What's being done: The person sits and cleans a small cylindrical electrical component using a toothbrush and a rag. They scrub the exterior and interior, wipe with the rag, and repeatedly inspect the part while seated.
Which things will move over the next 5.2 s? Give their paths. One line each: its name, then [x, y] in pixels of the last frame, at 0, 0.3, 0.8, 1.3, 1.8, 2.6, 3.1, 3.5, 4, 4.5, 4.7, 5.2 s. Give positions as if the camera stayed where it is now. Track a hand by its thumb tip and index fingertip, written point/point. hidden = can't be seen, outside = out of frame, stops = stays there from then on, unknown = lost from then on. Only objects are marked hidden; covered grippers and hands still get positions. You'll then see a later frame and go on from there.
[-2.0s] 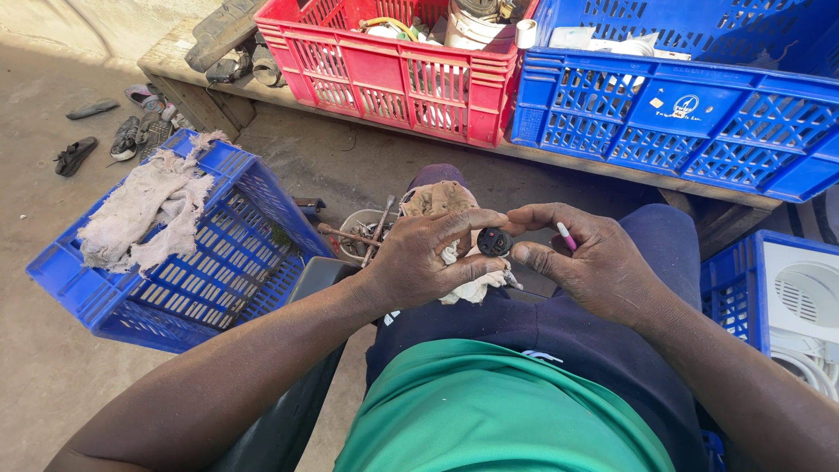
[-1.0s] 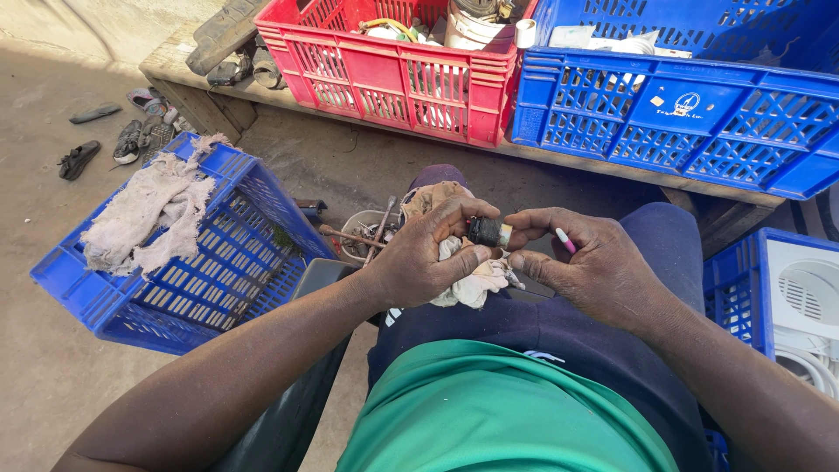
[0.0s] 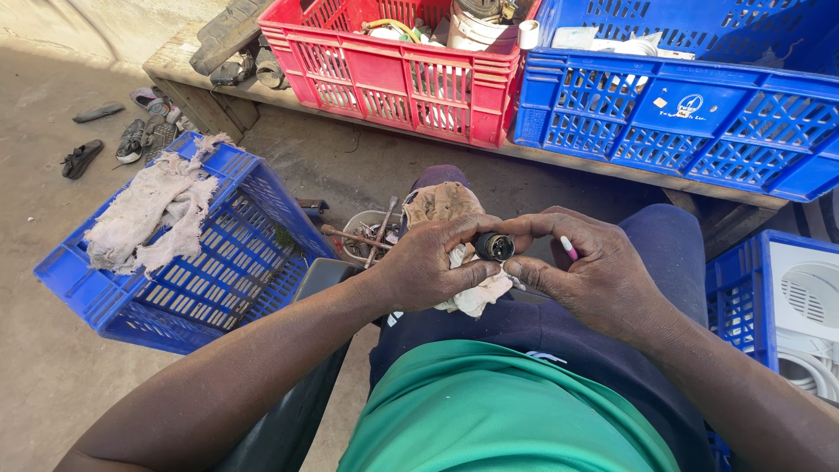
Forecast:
small black cylindrical electrical component: [494, 246] [489, 251] [490, 253] [491, 253] [484, 253] [485, 257] [487, 260] [488, 256] [493, 256] [497, 242] [513, 228] [526, 221]
pink and white toothbrush: [568, 248] [564, 256] [563, 256] [563, 254] [559, 258] [552, 262] [555, 265] [553, 263] [558, 259] [572, 255] [594, 247] [603, 244]
stained white rag: [477, 286] [477, 289] [477, 290] [477, 290] [473, 290] [473, 294] [470, 294] [480, 296] [482, 297] [483, 287] [498, 277] [500, 288]
left hand: [497, 259]/[511, 224] [498, 265]/[514, 227] [496, 266]/[513, 226] [493, 267]/[510, 231] [489, 266]/[492, 238] [498, 270]/[490, 241] [501, 276]/[490, 246] [508, 273]/[499, 244] [511, 283]/[507, 250] [508, 266]/[512, 223] [519, 253]/[530, 199] [526, 251]/[539, 188]
right hand: [503, 262]/[503, 225] [498, 265]/[498, 234] [499, 267]/[499, 239] [498, 267]/[499, 238] [495, 269]/[497, 242] [495, 274]/[492, 243] [495, 276]/[493, 245] [498, 269]/[495, 241] [502, 274]/[497, 247] [507, 259]/[508, 240] [520, 248]/[525, 224] [531, 244]/[532, 202]

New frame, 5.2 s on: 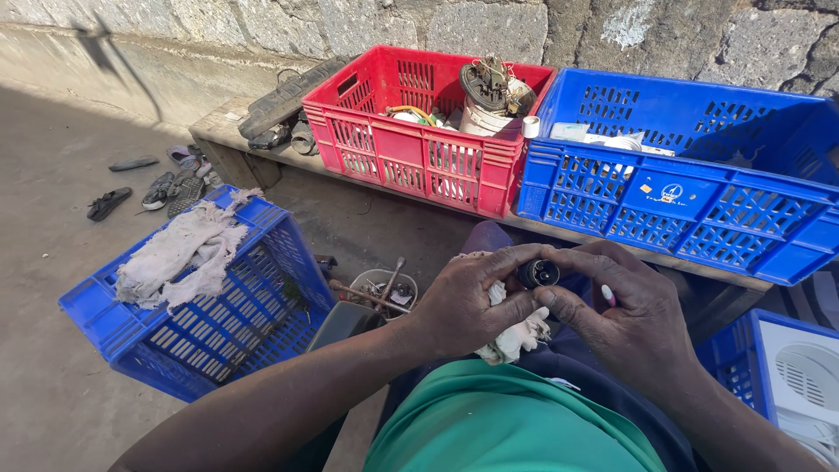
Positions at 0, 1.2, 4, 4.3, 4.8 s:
small black cylindrical electrical component: [540, 273] [509, 239] [492, 266] [494, 216] [499, 225]
pink and white toothbrush: [608, 296] [573, 270] hidden hidden [524, 303]
stained white rag: [516, 332] [505, 316] hidden hidden [503, 321]
thin screwdriver with yellowish shaft: hidden hidden [548, 78] [577, 102] [588, 207]
left hand: [541, 298]/[551, 245] [526, 253]/[521, 219] [500, 272]/[503, 259] [505, 222]/[503, 218] [508, 242]/[505, 224]
right hand: [544, 294]/[545, 257] [548, 293]/[548, 259] [560, 76]/[555, 76] [604, 92]/[590, 91] [587, 159]/[563, 212]

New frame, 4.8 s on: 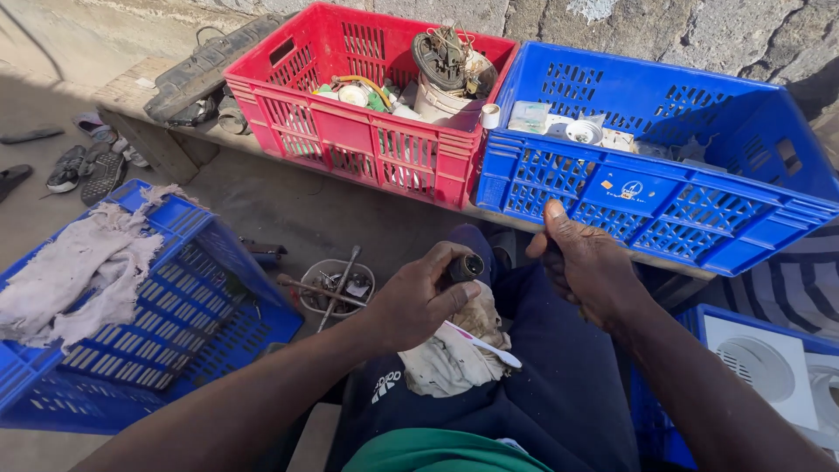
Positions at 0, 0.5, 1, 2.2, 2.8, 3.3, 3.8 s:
small black cylindrical electrical component: [467, 267] [459, 320] [460, 321] [475, 342] [475, 343] [466, 346] [466, 353]
thin screwdriver with yellowish shaft: [554, 252] [548, 291] [541, 331] [522, 353] [519, 356] [510, 357] [500, 362]
left hand: [475, 287]/[474, 265] [475, 339]/[474, 299] [472, 338]/[481, 321] [488, 358]/[499, 345] [485, 363]/[493, 343] [469, 363]/[477, 340] [461, 344]/[457, 338]
right hand: [554, 204]/[530, 254] [560, 336]/[553, 323] [555, 354]/[528, 322] [540, 367]/[525, 357] [525, 374]/[515, 343] [521, 370]/[509, 350] [514, 365]/[506, 392]

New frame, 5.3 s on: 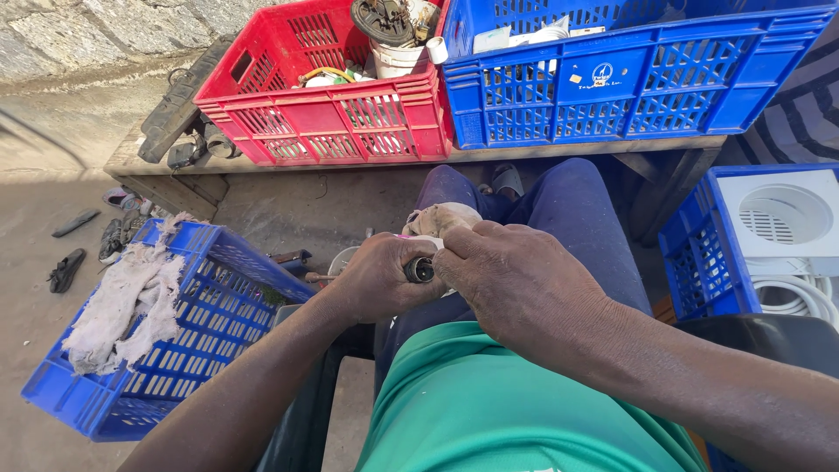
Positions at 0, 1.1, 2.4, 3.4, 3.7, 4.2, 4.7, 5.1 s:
small black cylindrical electrical component: [419, 270] [425, 255] [412, 250] [415, 247] [422, 249] [429, 257] [431, 268] [429, 257]
thin screwdriver with yellowish shaft: hidden [448, 253] [449, 261] [448, 262] [442, 262] [454, 265] [446, 276] [448, 273]
left hand: [448, 278]/[436, 281] [456, 263]/[438, 251] [444, 251]/[426, 244] [437, 239]/[421, 231] [436, 253]/[418, 246] [421, 249]/[419, 245] [433, 278]/[421, 264] [446, 270]/[431, 256]
right hand: [479, 279]/[460, 285] [463, 250]/[506, 273] [464, 274]/[445, 248] [462, 261]/[484, 298] [485, 273]/[471, 279] [470, 263]/[469, 293] [454, 270]/[474, 292] [452, 275]/[468, 294]

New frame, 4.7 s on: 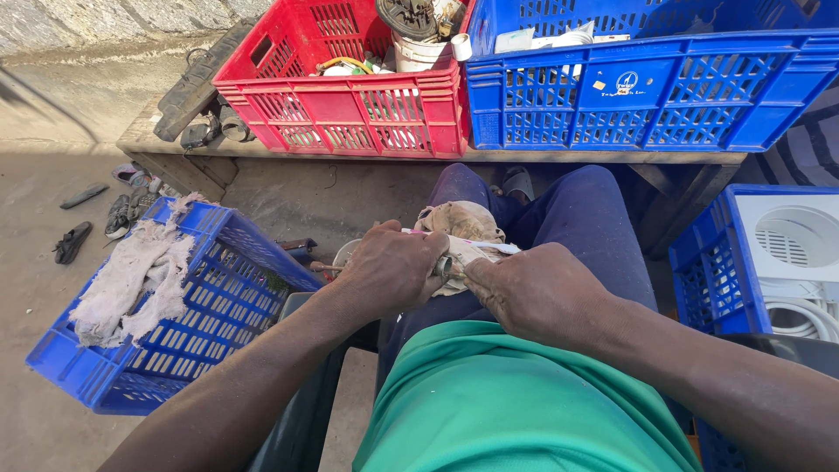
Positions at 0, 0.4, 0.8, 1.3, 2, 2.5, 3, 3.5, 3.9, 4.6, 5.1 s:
small black cylindrical electrical component: [442, 266] [441, 255] [451, 260] [448, 250] [453, 247] [434, 228] [431, 225] [432, 226] [433, 224] [442, 233] [437, 225]
thin screwdriver with yellowish shaft: [458, 275] [460, 272] [463, 267] [460, 262] [478, 260] [459, 243] [472, 244] [461, 263] [470, 236] [446, 243] [456, 245]
left hand: [443, 276]/[432, 262] [458, 269]/[443, 255] [458, 268]/[445, 258] [467, 260]/[455, 247] [476, 257]/[464, 243] [458, 234]/[444, 219] [450, 233]/[437, 216] [454, 230]/[439, 215] [453, 232]/[440, 214] [464, 241]/[451, 226] [459, 233]/[448, 223]
right hand: [466, 270]/[484, 293] [464, 275]/[479, 295] [467, 254]/[479, 269] [465, 270]/[474, 279] [468, 274]/[496, 262] [471, 243]/[514, 262] [458, 253]/[493, 253] [449, 276]/[462, 259] [469, 249]/[464, 221] [459, 247]/[454, 224] [458, 269]/[470, 240]

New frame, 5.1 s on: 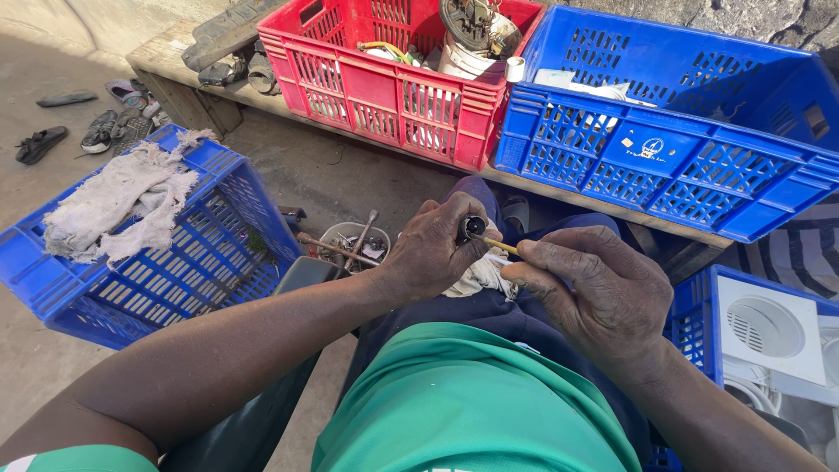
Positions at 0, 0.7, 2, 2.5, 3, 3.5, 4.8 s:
small black cylindrical electrical component: [473, 227] [470, 227] [476, 233] [478, 234] [480, 240] [470, 249] [458, 237]
thin screwdriver with yellowish shaft: [511, 249] [510, 239] [501, 246] [530, 247] [542, 238] [537, 242] [553, 232]
left hand: [496, 240]/[482, 227] [495, 241]/[483, 227] [498, 246]/[486, 232] [503, 250]/[490, 234] [506, 255]/[493, 246] [479, 263]/[489, 250] [471, 254]/[474, 241]
right hand: [505, 272]/[529, 248] [525, 249]/[527, 233] [514, 253]/[527, 212] [530, 257]/[524, 223] [552, 241]/[548, 212] [547, 242]/[541, 215] [564, 225]/[567, 204]

